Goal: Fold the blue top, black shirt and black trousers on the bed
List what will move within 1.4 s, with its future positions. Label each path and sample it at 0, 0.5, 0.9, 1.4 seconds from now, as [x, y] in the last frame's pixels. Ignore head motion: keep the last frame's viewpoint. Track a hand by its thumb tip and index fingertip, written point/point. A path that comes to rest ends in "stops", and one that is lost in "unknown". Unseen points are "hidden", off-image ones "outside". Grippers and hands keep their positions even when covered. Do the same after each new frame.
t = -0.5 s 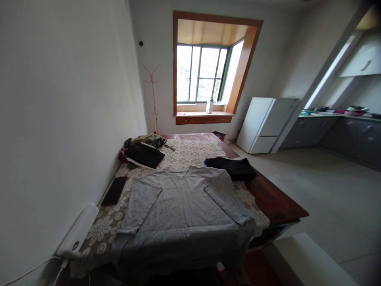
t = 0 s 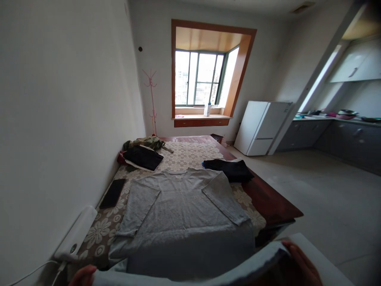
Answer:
gray-blue long-sleeved top: [186, 226] [185, 221] [186, 214] [182, 204]
right hand: [292, 251]/[278, 234] [283, 213]/[280, 209] [230, 166]/[229, 168] [216, 161]/[215, 162]

